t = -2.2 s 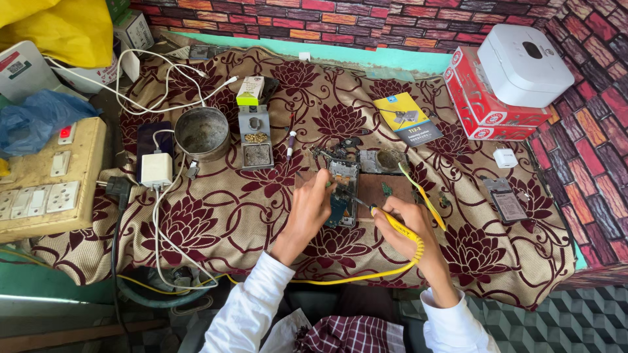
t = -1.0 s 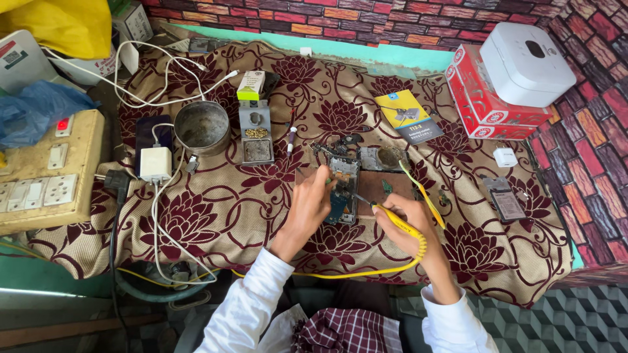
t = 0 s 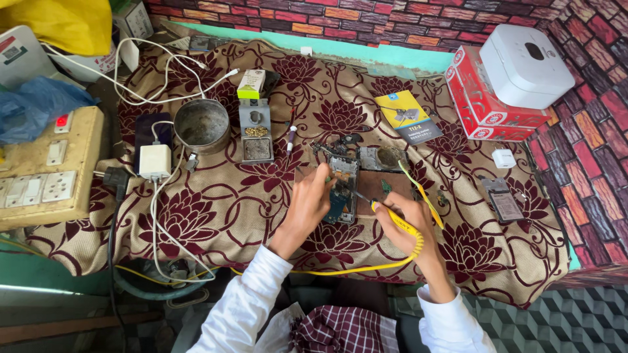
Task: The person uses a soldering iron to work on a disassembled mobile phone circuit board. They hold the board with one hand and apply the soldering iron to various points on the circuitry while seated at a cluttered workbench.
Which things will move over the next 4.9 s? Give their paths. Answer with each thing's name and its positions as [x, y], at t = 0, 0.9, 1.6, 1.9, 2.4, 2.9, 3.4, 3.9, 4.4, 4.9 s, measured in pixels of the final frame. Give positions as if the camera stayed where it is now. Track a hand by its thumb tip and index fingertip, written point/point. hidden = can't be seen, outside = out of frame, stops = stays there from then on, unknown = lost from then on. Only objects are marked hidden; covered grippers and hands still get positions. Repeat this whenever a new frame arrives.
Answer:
right hand: [377, 206]/[386, 215] [386, 210]/[390, 215] [392, 202]/[397, 216] [385, 210]/[388, 213] [390, 202]/[397, 217] [386, 208]/[390, 213] stops

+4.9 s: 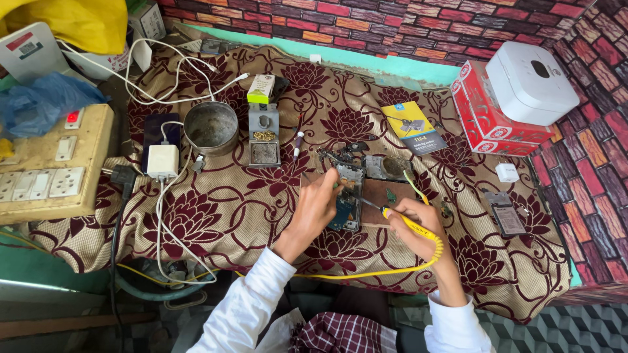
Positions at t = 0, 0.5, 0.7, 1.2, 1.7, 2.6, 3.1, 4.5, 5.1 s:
yellow soldering iron: [402, 219] [415, 212] [414, 212] [415, 209] [413, 207] [414, 207] [414, 207] [417, 207] [422, 210]
right hand: [389, 217]/[392, 222] [403, 211]/[403, 211] [403, 212]/[402, 212] [403, 209]/[403, 210] [403, 209]/[402, 209] [405, 209]/[403, 207] [407, 210]/[404, 206] [407, 207]/[405, 207] [412, 209]/[409, 208]

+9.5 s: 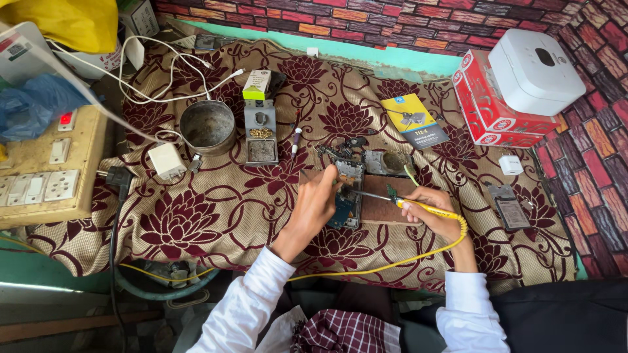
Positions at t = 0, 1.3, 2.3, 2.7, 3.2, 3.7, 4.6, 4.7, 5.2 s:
yellow soldering iron: [417, 206] [414, 206] [413, 213] [403, 238] [371, 257] [356, 262] [348, 265] [349, 266] [370, 272]
right hand: [407, 207]/[406, 207] [405, 206]/[403, 207] [402, 211]/[401, 212] [394, 235]/[392, 238] [363, 245]/[367, 252] [349, 247]/[353, 255] [343, 253]/[347, 257] [344, 253]/[347, 257] [362, 260]/[366, 262]

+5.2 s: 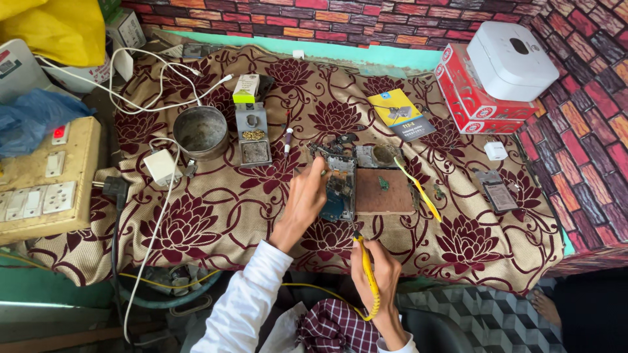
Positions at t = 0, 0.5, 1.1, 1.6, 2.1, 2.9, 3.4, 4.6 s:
yellow soldering iron: [365, 256] [366, 250] [373, 251] [371, 242] [376, 236] [376, 234] [377, 238] [376, 229]
right hand: [357, 245]/[361, 247] [358, 239]/[362, 242] [366, 242]/[367, 240] [364, 234]/[363, 235] [366, 227]/[365, 228] [365, 226]/[365, 225] [367, 230]/[368, 229] [366, 218]/[368, 224]

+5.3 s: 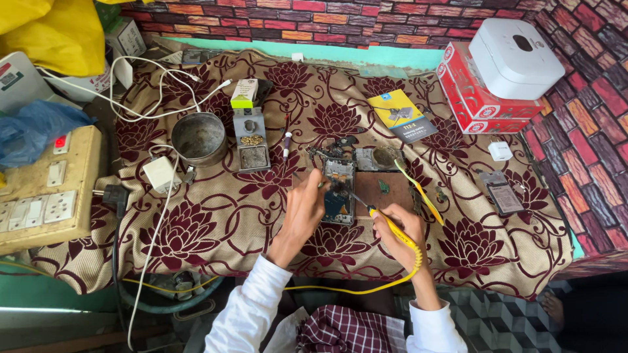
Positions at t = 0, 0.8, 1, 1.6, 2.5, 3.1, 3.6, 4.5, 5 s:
yellow soldering iron: [388, 223] [385, 222] [382, 220] [384, 195] [373, 164] [373, 166] [372, 167] [371, 160] [398, 191]
left hand: [320, 185]/[321, 183] [323, 196]/[323, 193] [321, 197]/[324, 193] [323, 197]/[325, 190] [332, 191]/[320, 185] [332, 189]/[324, 187] [325, 188]/[322, 185] stops
right hand: [375, 217]/[376, 221] [374, 216]/[374, 219] [371, 214]/[371, 217] [371, 187]/[379, 201] [360, 170]/[372, 174] [358, 171]/[371, 176] [357, 174]/[369, 176] [357, 165]/[370, 170] [385, 189]/[391, 194]

